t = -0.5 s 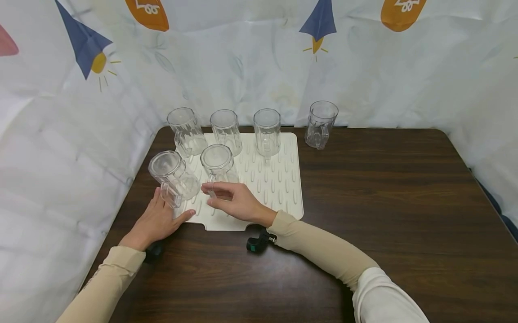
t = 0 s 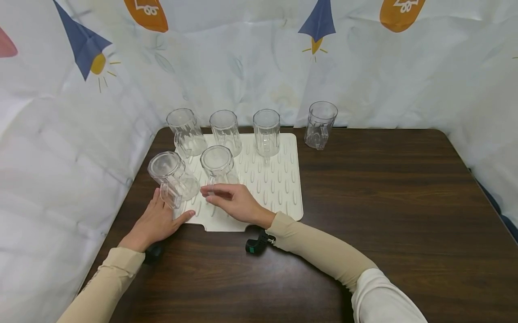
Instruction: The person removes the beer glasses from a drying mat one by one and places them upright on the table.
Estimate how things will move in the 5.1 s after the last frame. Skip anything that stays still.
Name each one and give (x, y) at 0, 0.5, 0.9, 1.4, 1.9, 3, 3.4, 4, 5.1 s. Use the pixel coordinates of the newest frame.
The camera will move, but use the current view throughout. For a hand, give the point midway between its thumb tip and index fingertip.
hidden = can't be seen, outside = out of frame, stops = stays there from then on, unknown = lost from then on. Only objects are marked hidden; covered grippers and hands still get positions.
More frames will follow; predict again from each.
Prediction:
clear glass beer mug: (220, 173) (220, 173) (218, 173) (222, 169) (228, 166) (239, 164) (243, 161) (247, 159) (254, 153)
right hand: (194, 196) (194, 196) (196, 194) (199, 191) (204, 189) (217, 187) (221, 185) (227, 185) (243, 187)

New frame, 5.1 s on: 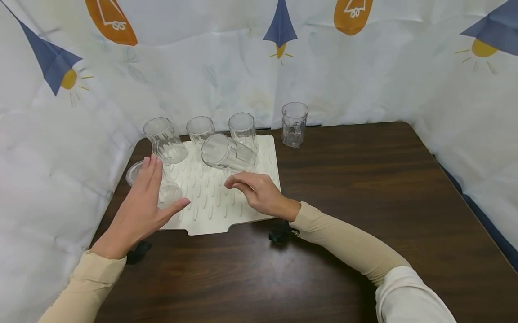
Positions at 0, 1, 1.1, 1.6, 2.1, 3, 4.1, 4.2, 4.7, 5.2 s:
clear glass beer mug: (229, 154) (232, 151) (232, 151) (231, 157) (234, 157) (246, 158) (251, 159) stops
left hand: (162, 182) (191, 164) (192, 162) (199, 159) (205, 160) (218, 164) (225, 169) stops
right hand: (220, 187) (229, 185) (231, 184) (238, 186) (242, 185) (248, 188) (251, 190) (251, 190) (248, 191) (249, 183)

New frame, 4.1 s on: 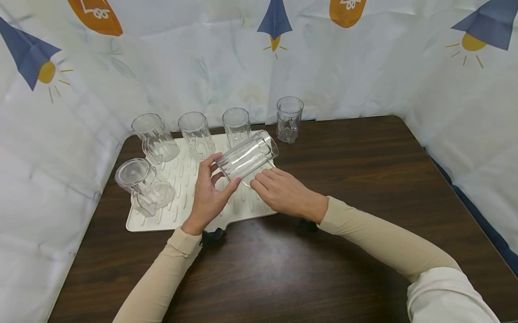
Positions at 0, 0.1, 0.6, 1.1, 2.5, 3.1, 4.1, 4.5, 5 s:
clear glass beer mug: (248, 156) (248, 156) (248, 156) (247, 155) (254, 150) (260, 149) (265, 147) stops
left hand: (221, 166) (221, 166) (222, 166) (220, 165) (226, 160) (232, 158) (238, 156) stops
right hand: (248, 188) (248, 188) (246, 189) (247, 181) (283, 159) (278, 162) (282, 155) (283, 158) (288, 156)

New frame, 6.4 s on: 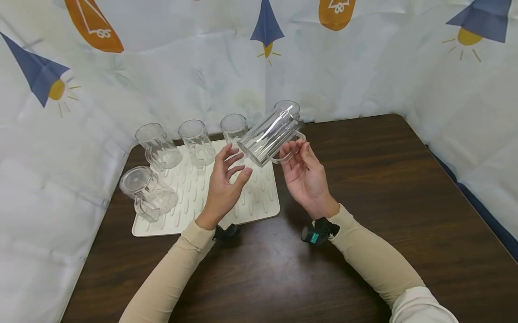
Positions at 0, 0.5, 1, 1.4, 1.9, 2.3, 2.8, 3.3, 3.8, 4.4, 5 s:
clear glass beer mug: (270, 135) (281, 119) (288, 111) (297, 107) (306, 100) (315, 92) (321, 90) (325, 91) (325, 96) (323, 102) (320, 109)
left hand: (232, 156) (220, 154) (202, 155) (178, 156) (141, 163) (121, 172) (111, 182) (112, 193) (119, 201) (129, 207) (135, 213)
right hand: (296, 141) (307, 127) (314, 121) (323, 118) (331, 111) (336, 104) (337, 102) (337, 104) (333, 108) (329, 112) (323, 118)

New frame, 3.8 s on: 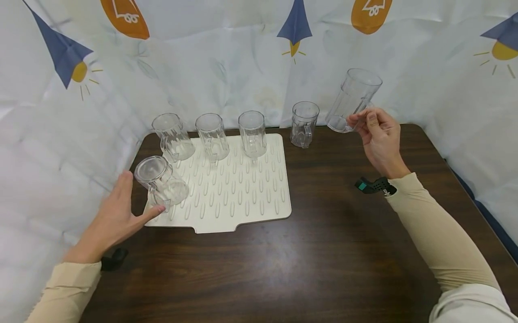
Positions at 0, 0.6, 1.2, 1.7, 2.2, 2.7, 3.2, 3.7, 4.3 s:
clear glass beer mug: (353, 100) (349, 106) (344, 113) (339, 117) (334, 121) (332, 123) stops
left hand: (134, 190) (143, 197) (147, 202) (150, 204) (154, 205) stops
right hand: (360, 114) (354, 117) (347, 123) (339, 128) (334, 130) (332, 131) (329, 134) (327, 137) (326, 137)

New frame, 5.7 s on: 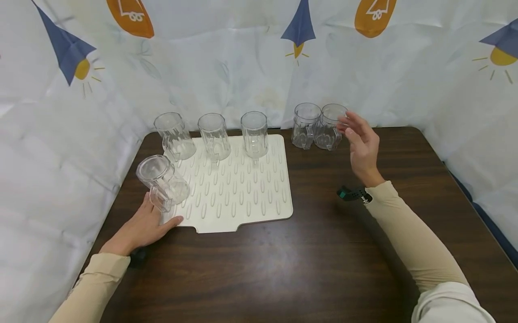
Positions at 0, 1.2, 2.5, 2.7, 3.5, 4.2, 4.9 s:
right hand: (341, 119) (278, 144) (220, 178) (214, 180) (190, 190) (170, 194) (153, 203)

